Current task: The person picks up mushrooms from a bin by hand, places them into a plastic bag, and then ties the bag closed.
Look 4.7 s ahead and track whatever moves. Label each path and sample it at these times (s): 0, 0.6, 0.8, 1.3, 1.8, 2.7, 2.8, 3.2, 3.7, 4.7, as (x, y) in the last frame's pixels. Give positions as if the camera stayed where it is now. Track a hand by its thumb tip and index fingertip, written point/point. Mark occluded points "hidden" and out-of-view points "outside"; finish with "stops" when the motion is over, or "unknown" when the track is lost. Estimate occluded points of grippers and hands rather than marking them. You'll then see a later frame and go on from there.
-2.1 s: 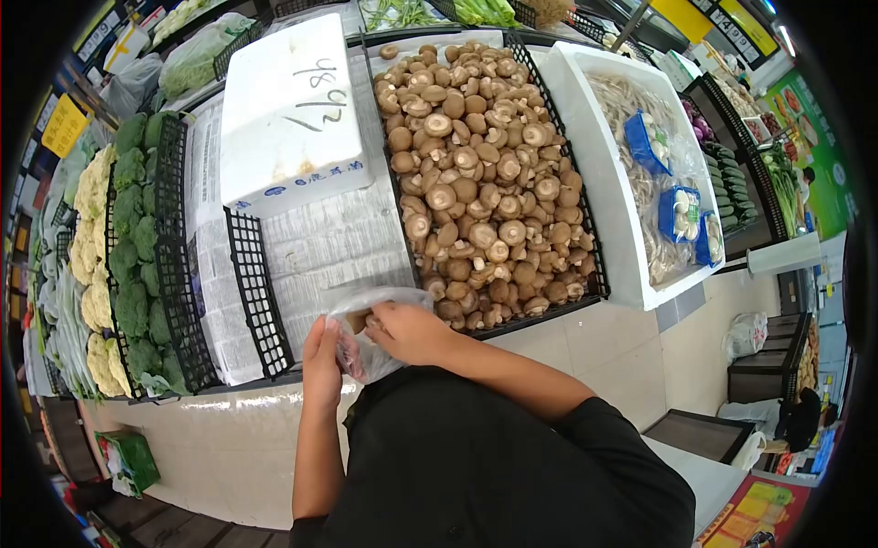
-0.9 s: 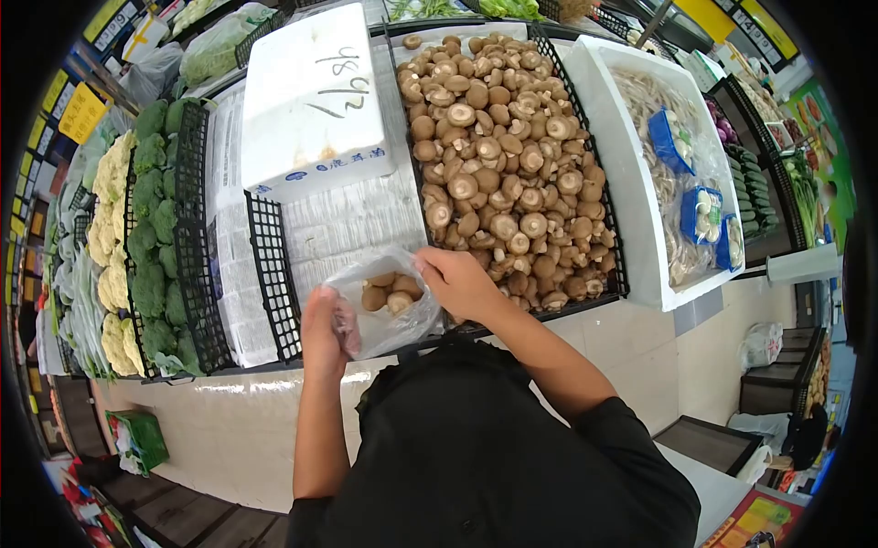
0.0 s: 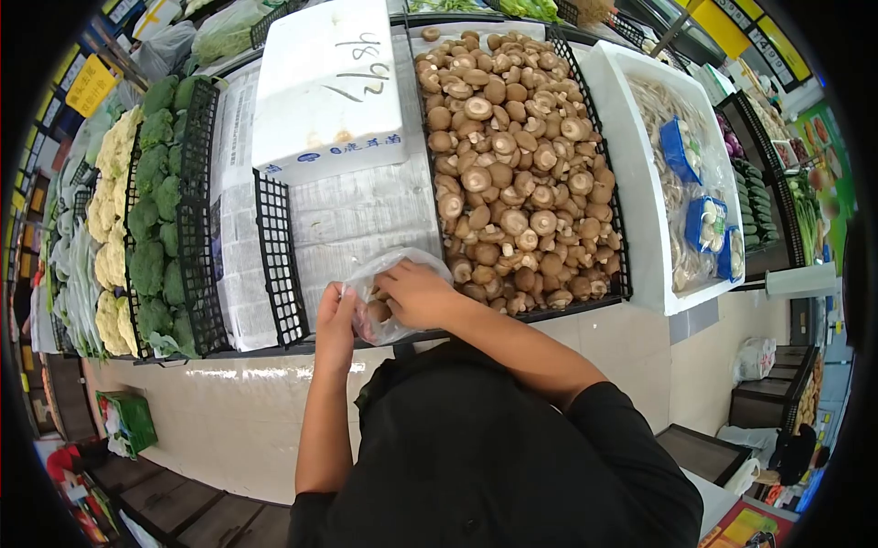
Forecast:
brown shiitake mushroom: (476, 178) (476, 178) (476, 178) (477, 181) (395, 297) hidden hidden hidden hidden hidden
brown shiitake mushroom: (513, 221) (513, 221) (513, 221) (513, 221) (513, 221) (489, 226) (486, 226) (474, 229) (398, 298) hidden
right hand: (393, 303)/(379, 281) (403, 309)/(395, 295) (400, 314)/(388, 302) (480, 201)/(481, 164) (399, 307)/(390, 280) (482, 239)/(477, 206) (484, 237)/(476, 207) (477, 240)/(486, 226) (391, 308)/(389, 290) (512, 246)/(520, 211)

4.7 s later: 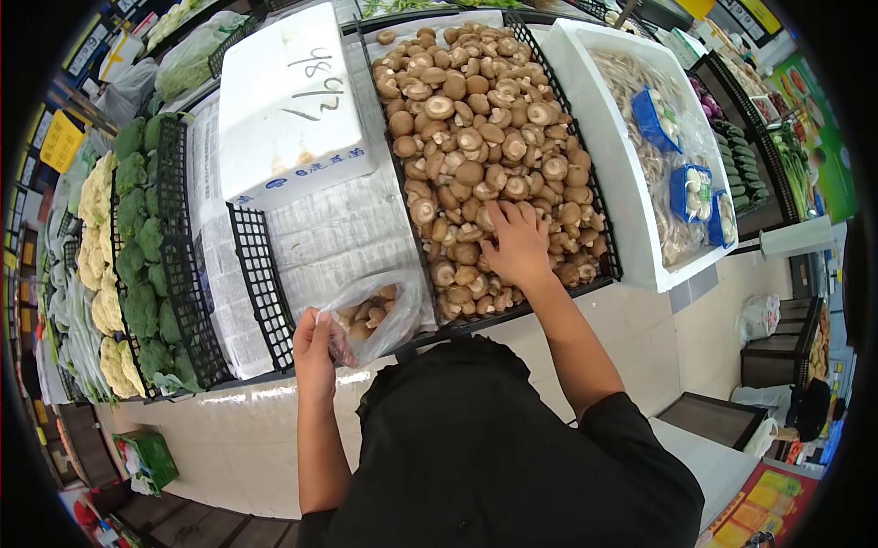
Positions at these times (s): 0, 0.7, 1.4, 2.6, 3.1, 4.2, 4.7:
clear plastic bag: (370, 318) (373, 315) (368, 318) (355, 318) (353, 322) (361, 306) (368, 308)
brown shiitake mushroom: (487, 218) (460, 239) (454, 247) hidden hidden hidden hidden
brown shiitake mushroom: (421, 211) (421, 211) (421, 211) (421, 211) (421, 211) (421, 211) (416, 189)
left hand: (324, 312)/(329, 331) (326, 311)/(332, 331) (321, 312)/(328, 332) (312, 318)/(321, 337) (306, 323)/(316, 341) (309, 314)/(316, 330) (318, 317)/(327, 334)
right hand: (490, 243)/(493, 207) (459, 255)/(461, 222) (434, 264)/(435, 229) (364, 341)/(351, 308) (352, 337)/(335, 324) (374, 302)/(367, 289) (428, 223)/(404, 178)

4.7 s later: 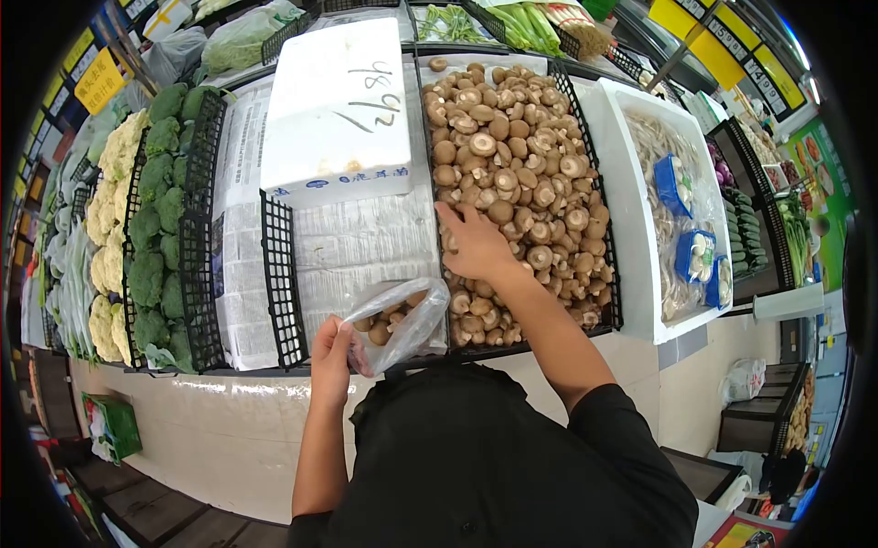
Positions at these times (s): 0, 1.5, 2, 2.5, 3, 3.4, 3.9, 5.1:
clear plastic bag: (395, 322) (374, 326) (381, 326) (379, 329) (379, 320) (393, 333) (402, 331) (390, 332)
brown shiitake mushroom: (451, 218) (381, 318) (382, 317) hidden hidden hidden hidden hidden
brown shiitake mushroom: (540, 233) (540, 233) (540, 233) (540, 233) (540, 233) (540, 233) (545, 258) (411, 310)
left hand: (345, 322)/(350, 340) (342, 319)/(349, 338) (344, 321)/(350, 339) (335, 325)/(341, 341) (313, 306)/(318, 322) (330, 328)/(334, 344) (335, 325)/(338, 341) (344, 331)/(351, 344)
right hand: (458, 252)/(443, 205) (387, 329)/(378, 298) (397, 341)/(397, 328) (401, 343)/(415, 331) (432, 321)/(422, 323) (468, 313)/(462, 283) (541, 275)/(555, 244) (410, 318)/(407, 297)

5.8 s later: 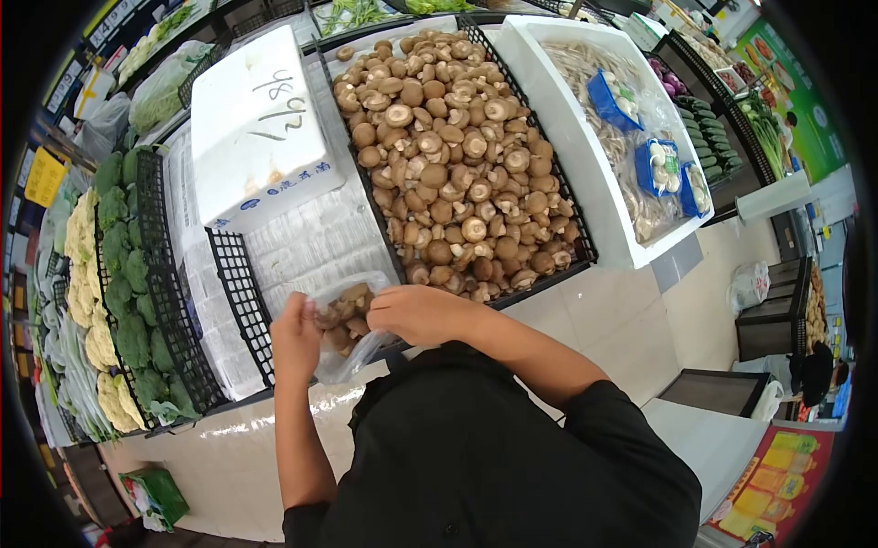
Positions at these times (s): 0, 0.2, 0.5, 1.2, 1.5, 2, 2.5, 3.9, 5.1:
brown shiitake mushroom: (475, 229) (475, 229) (475, 229) (471, 229) (453, 242) (384, 304) (358, 321) (348, 327) hidden
left hand: (312, 303)/(308, 312) (284, 293)/(293, 311) (295, 301)/(302, 318) (298, 315)/(303, 322) (292, 323)/(288, 319) (384, 343)/(349, 300) (362, 355)/(339, 295) (312, 356)/(306, 356) (306, 330)/(302, 334)
right hand: (386, 334)/(383, 331) (388, 331)/(385, 327) (420, 296)/(409, 277) (474, 265)/(464, 249) (457, 252)/(458, 241) (392, 333)/(394, 303) (378, 342)/(375, 311) (360, 348)/(357, 345) (477, 229)/(475, 216)

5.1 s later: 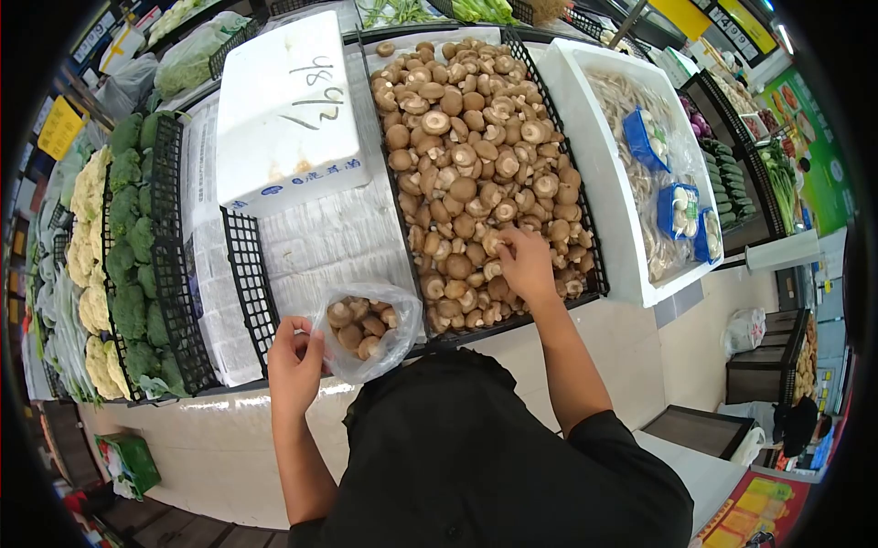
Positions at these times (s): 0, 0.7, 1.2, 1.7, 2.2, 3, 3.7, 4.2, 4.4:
tan spotted shiitake mushroom: (495, 242) (386, 314) (384, 329) (374, 329) (356, 335) hidden hidden hidden hidden
brown shiitake mushroom: hidden hidden hidden hidden hidden (495, 195) (482, 195) (410, 294) (384, 296)
left hand: (319, 331)/(314, 334) (392, 350)/(362, 295) (390, 351)/(374, 306) (329, 329)/(326, 329) (326, 340)/(311, 351) (316, 328)/(316, 340) (325, 317)/(320, 315) (425, 324)/(401, 269) (390, 315)/(377, 275)
right hand: (501, 250)/(500, 237) (406, 313)/(395, 297) (403, 322)/(394, 312) (387, 330)/(382, 319) (373, 338)/(365, 333) (495, 214)/(501, 194) (497, 200)/(484, 200) (431, 297)/(412, 296) (421, 301)/(412, 287)

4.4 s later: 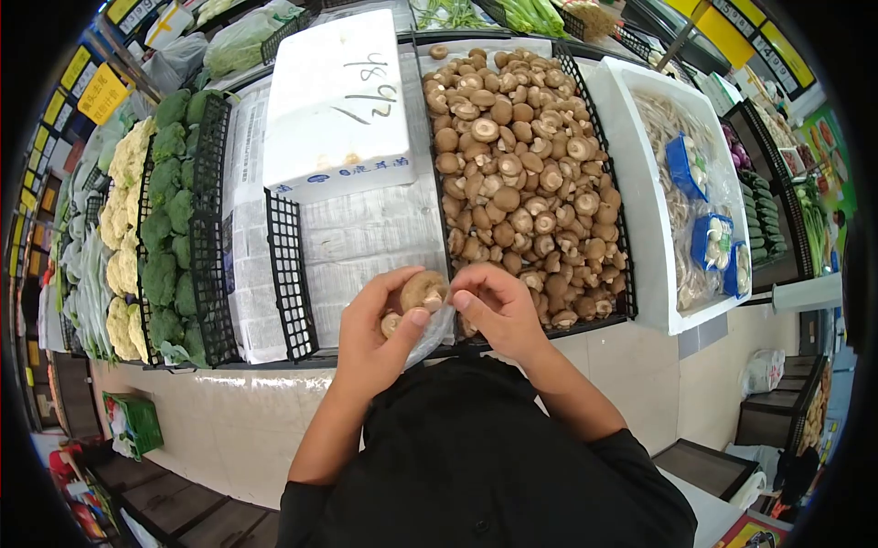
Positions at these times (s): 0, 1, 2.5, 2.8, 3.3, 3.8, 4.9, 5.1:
small shiitake mushroom: hidden hidden hidden hidden (489, 292) (496, 277) (502, 297) (458, 303)
left hand: (427, 312)/(418, 272) (415, 310)/(414, 288) (353, 323)/(349, 325) (351, 311)/(344, 317) (327, 313)/(326, 313) (333, 340)/(332, 337) (491, 302)/(487, 293) (445, 309)/(436, 305)
right hand: (457, 302)/(450, 287) (432, 334)/(430, 269) (480, 294)/(477, 271) (529, 300)/(533, 278) (497, 308)/(485, 283) (498, 292)/(498, 269) (512, 302)/(495, 282) (467, 313)/(454, 292)

